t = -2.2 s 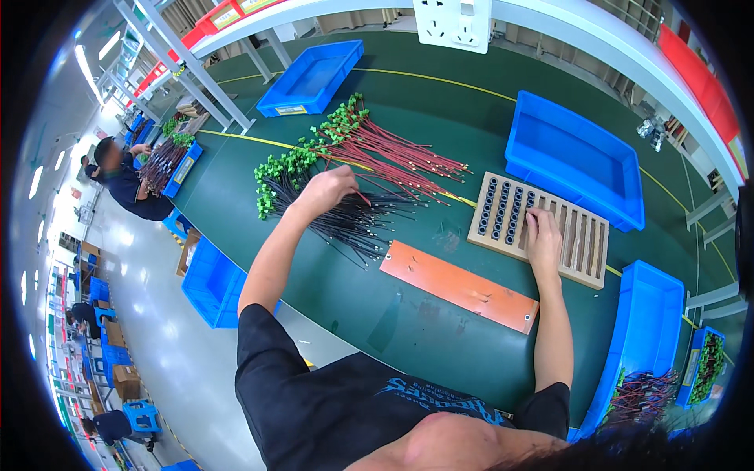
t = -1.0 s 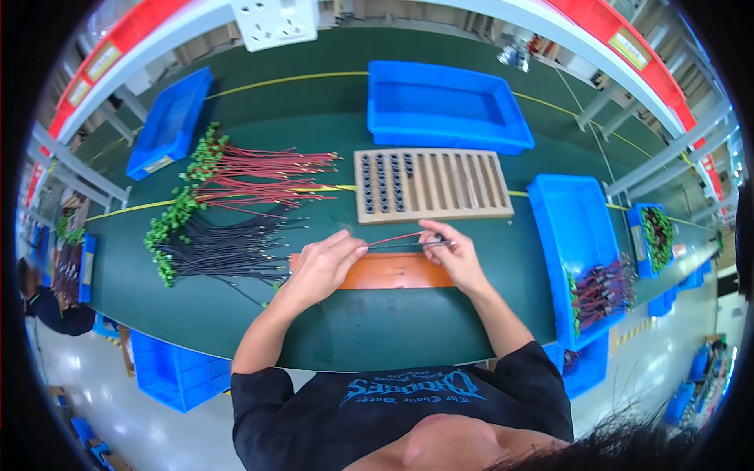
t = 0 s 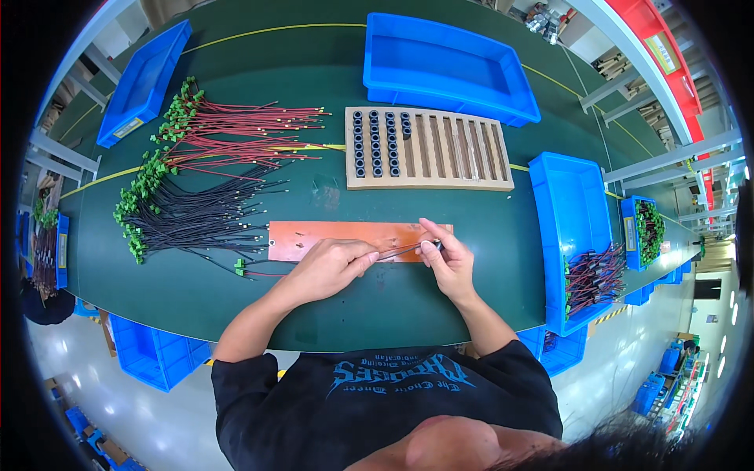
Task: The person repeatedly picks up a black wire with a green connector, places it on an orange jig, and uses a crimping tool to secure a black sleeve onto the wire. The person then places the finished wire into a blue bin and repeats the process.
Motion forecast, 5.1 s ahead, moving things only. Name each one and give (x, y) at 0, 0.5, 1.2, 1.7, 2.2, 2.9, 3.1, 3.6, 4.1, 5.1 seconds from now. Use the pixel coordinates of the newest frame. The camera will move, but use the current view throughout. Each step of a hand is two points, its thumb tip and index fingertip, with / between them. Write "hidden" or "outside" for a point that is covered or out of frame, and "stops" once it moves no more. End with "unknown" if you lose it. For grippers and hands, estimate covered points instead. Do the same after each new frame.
red and black wire pair with green connectors: (336, 265) (336, 263) (342, 266) (383, 246) (387, 236) (394, 242) (392, 242) (397, 235) (398, 239) (365, 215)
black cylindrical sleeve: (436, 245) (439, 234) (423, 244) (463, 224) (361, 239) (350, 242) (352, 239) (353, 236) (349, 240) hidden
left hand: (374, 258)/(375, 256) (376, 259)/(376, 254) (383, 266)/(385, 260) (339, 262)/(337, 255) (292, 256)/(297, 236) (294, 240)/(294, 230) (298, 241)/(296, 228) (293, 258)/(291, 246) (290, 249)/(292, 239) (338, 236)/(355, 211)
right hand: (422, 246)/(421, 220) (440, 236)/(435, 210) (422, 244)/(421, 217) (458, 228)/(451, 219) (355, 244)/(347, 234) (347, 245)/(337, 235) (348, 242)/(339, 234) (347, 237)/(340, 231) (342, 242)/(338, 235) (338, 232)/(340, 218)

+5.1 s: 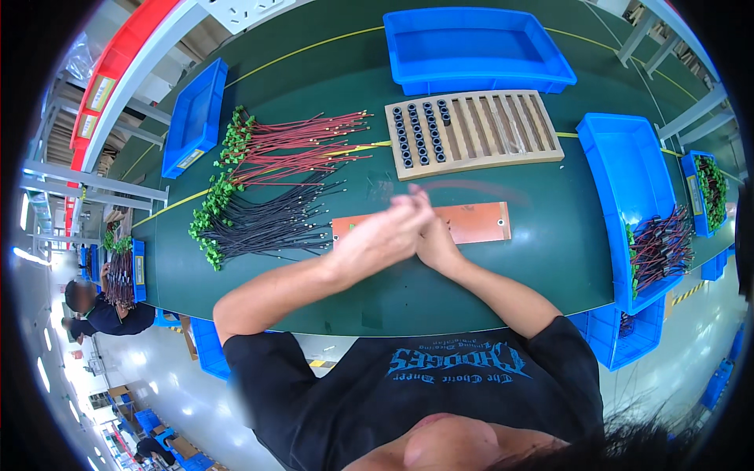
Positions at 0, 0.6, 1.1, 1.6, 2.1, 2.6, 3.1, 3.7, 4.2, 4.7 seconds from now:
red and black wire pair with green connectors: (418, 203) (391, 215) (414, 212) (427, 203) (424, 207) (424, 208) (423, 210) (426, 233) stops
black cylindrical sleeve: hidden (403, 229) (430, 225) (435, 216) (436, 217) (437, 217) (437, 216) (438, 215) (438, 218) (429, 223)
left hand: (391, 225)/(405, 199) (390, 195)/(390, 185) (398, 199)/(399, 191) (400, 197)/(396, 195) (397, 202)/(391, 201) (400, 202)/(394, 200) (402, 211)/(396, 209) (410, 232)/(405, 237) (418, 230)/(418, 233) (417, 231)/(420, 234)
right hand: (397, 222)/(397, 209) (399, 234)/(395, 219) (428, 231)/(429, 217) (432, 223)/(432, 211) (435, 221)/(439, 214) (435, 221)/(440, 215) (436, 219)/(445, 213) (439, 219)/(449, 211) (439, 222)/(445, 209) (445, 217)/(445, 210)

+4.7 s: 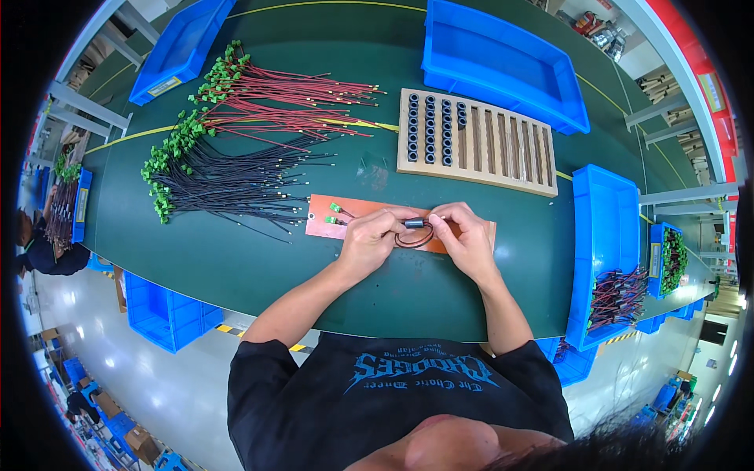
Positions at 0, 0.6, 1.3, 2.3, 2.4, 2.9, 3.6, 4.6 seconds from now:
red and black wire pair with green connectors: (410, 237) (407, 220) (408, 221) (404, 221) (403, 222) (397, 223) (402, 227) (401, 238)
black cylindrical sleeve: (415, 223) (406, 220) (407, 219) (406, 220) (406, 221) (404, 223) (410, 227) (404, 238)
left hand: (399, 228)/(402, 232) (402, 228)/(403, 206) (428, 220)/(427, 218) (430, 224)/(432, 222) (428, 222)/(430, 221) (383, 230)/(395, 212) (390, 242)/(392, 227) (391, 247)/(396, 245)
right hand: (434, 222)/(434, 214) (461, 208)/(464, 207) (445, 220)/(442, 214) (442, 219)/(439, 219) (441, 219)/(438, 218) (437, 220)/(436, 223) (451, 228)/(455, 230) (449, 230)/(455, 234)

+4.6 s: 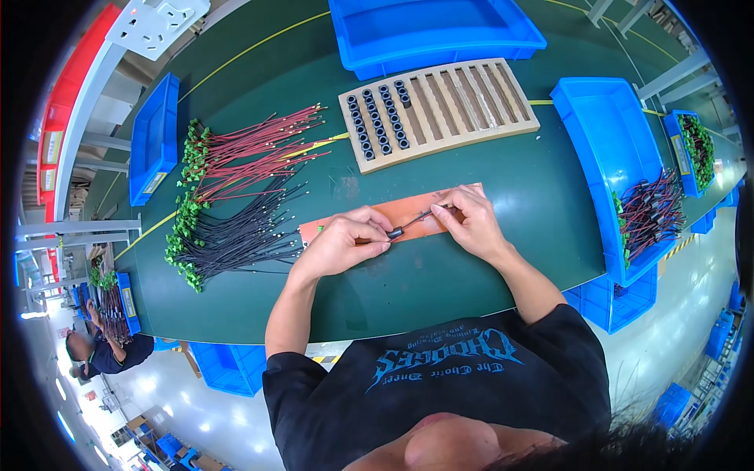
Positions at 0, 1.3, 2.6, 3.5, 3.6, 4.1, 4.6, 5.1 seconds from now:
red and black wire pair with green connectors: (391, 234) (395, 231) (399, 226) (399, 227) (402, 224) (399, 221) (416, 220) (400, 221)
black cylindrical sleeve: (394, 233) (398, 231) (402, 225) (407, 225) (411, 222) stops
left hand: (384, 246)/(389, 242) (387, 238)/(393, 231) (399, 231)/(393, 225) (407, 228)/(401, 206) (412, 229)/(405, 206) (452, 212)/(436, 217) (445, 211)/(433, 217) (432, 197)/(431, 190)
right hand: (436, 209)/(444, 210) (436, 207)/(443, 209) (452, 207)/(459, 206) (458, 203)/(466, 205) (461, 203)/(470, 206) (460, 200)/(470, 202) (452, 205)/(462, 210) (454, 193)/(462, 197)

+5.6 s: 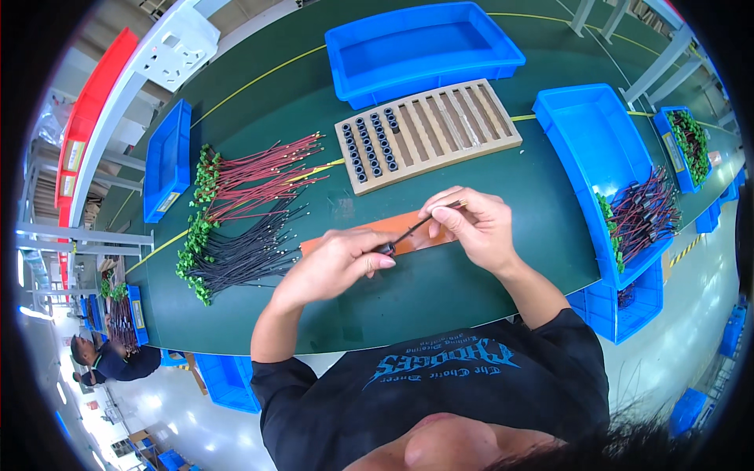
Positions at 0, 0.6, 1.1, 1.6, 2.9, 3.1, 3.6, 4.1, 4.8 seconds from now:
red and black wire pair with green connectors: (389, 246) (419, 255) (625, 230) (631, 189) hidden hidden hidden hidden hidden
black cylindrical sleeve: (384, 250) (414, 265) (628, 225) (632, 186) hidden hidden hidden hidden hidden
red and black wire pair with green connectors: hidden hidden hidden hidden hidden hidden (153, 201) (230, 234) (144, 238)
black cylindrical sleeve: (395, 130) (395, 130) (395, 130) (395, 130) (395, 130) (395, 130) (400, 130) (404, 126) (407, 120)
left hand: (392, 266)/(395, 245) (414, 273)/(422, 259) (413, 286)/(405, 249) (419, 278)/(419, 262) (424, 278)/(424, 271) (313, 232)/(318, 220) (147, 198)/(147, 190) (232, 239)/(233, 231) (150, 233)/(150, 228)
right hand: (433, 211)/(430, 215) (439, 206)/(440, 221) (649, 164)/(641, 174) (644, 162)/(641, 173) (407, 136)/(408, 120) (409, 132)/(411, 118) (404, 130)/(410, 122) (404, 123)/(411, 116) (408, 118)/(411, 108)

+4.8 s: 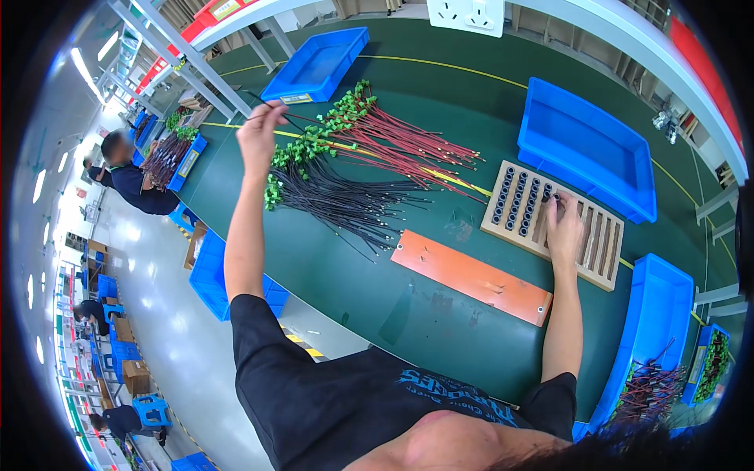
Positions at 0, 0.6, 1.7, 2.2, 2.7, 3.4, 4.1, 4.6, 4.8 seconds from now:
red and black wire pair with green connectors: (269, 108) (421, 238) (453, 280) (454, 281) (452, 281) (454, 282) (479, 281) (503, 305) (496, 290)
black cylindrical sleeve: (558, 204) (532, 268) (536, 294) (542, 289) (543, 292) (541, 282) (560, 286) (475, 292) (468, 276)
left hand: (278, 109)/(282, 105) (444, 240)/(450, 233) (478, 289)/(477, 291) (481, 291)/(481, 292) (482, 291)/(479, 293) (482, 289)/(481, 285) (445, 285)/(446, 282) (424, 284)/(438, 275) (412, 265)/(426, 246)
right hand: (554, 200)/(561, 194) (531, 261)/(524, 246) (522, 288)/(523, 266) (527, 288)/(527, 264) (544, 280)/(534, 278) (538, 284)/(535, 271) (552, 290)/(549, 279) (470, 298)/(463, 285) (461, 280)/(454, 270)

